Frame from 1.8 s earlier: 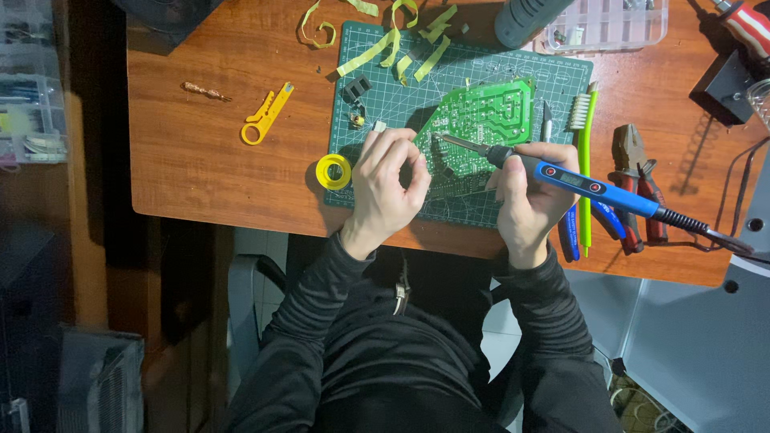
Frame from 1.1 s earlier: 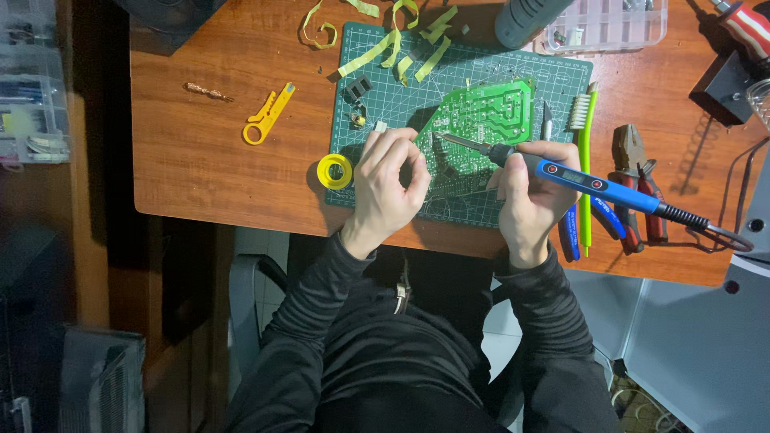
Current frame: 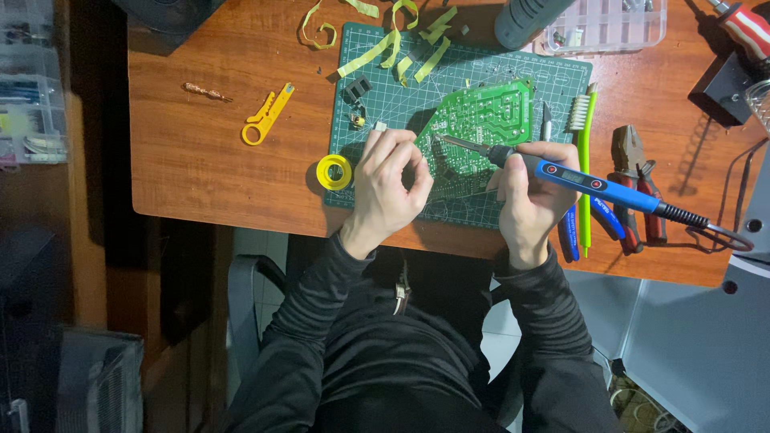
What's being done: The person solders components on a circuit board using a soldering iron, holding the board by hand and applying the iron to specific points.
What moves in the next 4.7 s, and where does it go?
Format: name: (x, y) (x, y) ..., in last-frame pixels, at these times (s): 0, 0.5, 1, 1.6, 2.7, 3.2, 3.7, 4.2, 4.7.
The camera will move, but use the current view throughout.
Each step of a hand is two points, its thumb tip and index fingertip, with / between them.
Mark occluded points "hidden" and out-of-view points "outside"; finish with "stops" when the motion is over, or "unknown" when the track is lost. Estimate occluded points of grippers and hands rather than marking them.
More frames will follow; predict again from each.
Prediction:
blue soldering iron: (573, 177) (571, 178) (572, 177) (575, 176) (591, 175) (584, 182) (586, 188) (601, 199) (615, 203)
right hand: (513, 155)/(516, 149) (513, 157)/(517, 151) (514, 154)/(518, 149) (515, 154)/(520, 149) (534, 153)/(534, 148) (525, 158)/(529, 154) (530, 158)/(537, 157) (537, 165)/(545, 160) (562, 170)/(573, 169)

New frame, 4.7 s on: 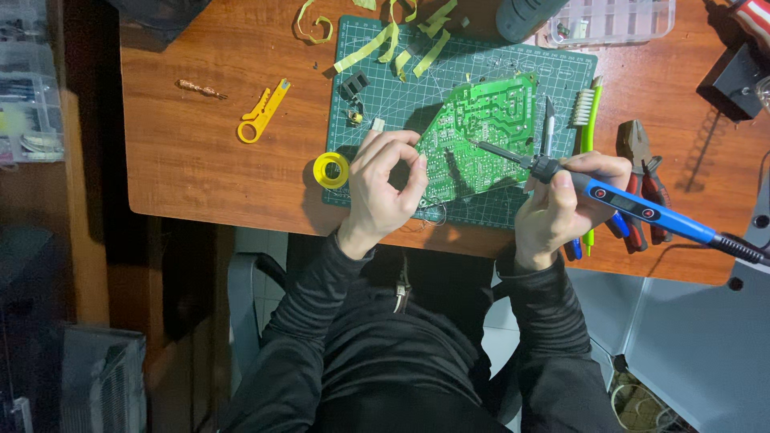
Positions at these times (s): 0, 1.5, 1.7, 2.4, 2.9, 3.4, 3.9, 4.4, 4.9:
blue soldering iron: (620, 202) (594, 195) (585, 191) (576, 182) (574, 179) (576, 176) stops
right hand: (565, 167)/(576, 166) (521, 169)/(537, 167) (520, 165)/(536, 163) (512, 159)/(523, 156) (512, 155)/(521, 154) (514, 153)/(523, 151) (518, 145)/(525, 150) stops

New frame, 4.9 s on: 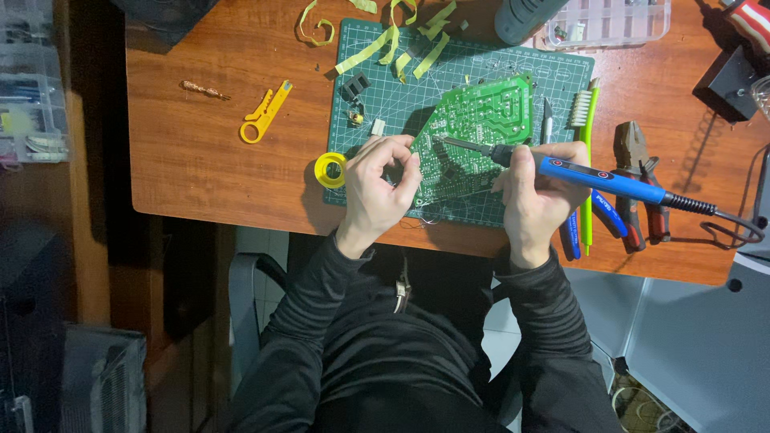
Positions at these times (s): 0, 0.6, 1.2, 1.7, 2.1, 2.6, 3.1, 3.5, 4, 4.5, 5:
blue soldering iron: (577, 173) (577, 175) (576, 175) (577, 174) (577, 175) (579, 180) (576, 196) (569, 196) (552, 212) (535, 216) (531, 218)
green circuit board: (472, 135) (471, 135) (469, 134) (472, 136) (471, 136) (471, 141) (462, 143) stops
right hand: (520, 146)/(523, 152) (517, 147)/(526, 154) (516, 146)/(524, 153) (516, 148)/(526, 157) (516, 146)/(527, 155) (518, 151)/(528, 156) (522, 164)/(530, 164) (517, 164)/(526, 161) (504, 180)/(520, 172) (491, 194)/(509, 180) (485, 195)/(502, 181)

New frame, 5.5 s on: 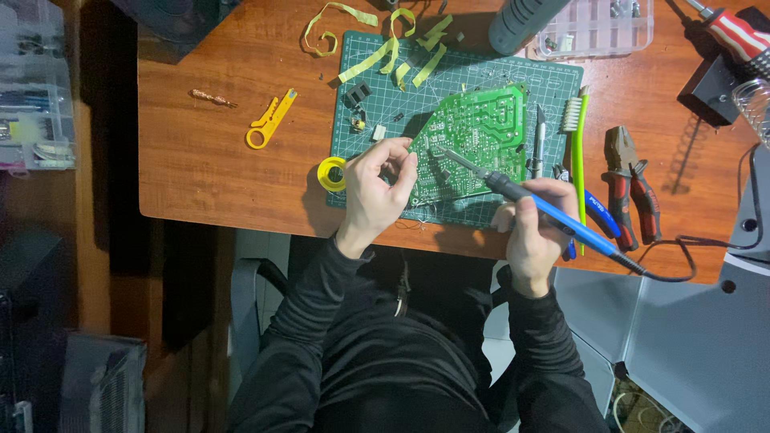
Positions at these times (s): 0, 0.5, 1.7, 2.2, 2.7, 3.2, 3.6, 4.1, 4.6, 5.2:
blue soldering iron: (549, 209) (585, 202) (638, 262) (631, 277) (646, 284) (627, 289) (622, 307) (626, 289) (642, 286) (639, 280)
green circuit board: (468, 142) (479, 164) (485, 221) (580, 272) stops
left hand: (409, 152)/(407, 170) (394, 163)/(395, 179) (378, 177)/(376, 188) (392, 207)/(387, 204) (474, 285)/(446, 297) (461, 258)/(447, 265) (458, 263)/(446, 277) (475, 313)/(466, 322) (504, 364)/(508, 371) (528, 398)/(528, 423)
right hand: (522, 198)/(524, 186) (572, 201)/(569, 184) (665, 272)/(617, 239) (663, 292)/(615, 255) (688, 307)/(628, 254) (663, 310)/(611, 266) (660, 329)/(604, 283) (659, 310)/(619, 272) (672, 307)/(638, 266) (672, 308)/(640, 267)

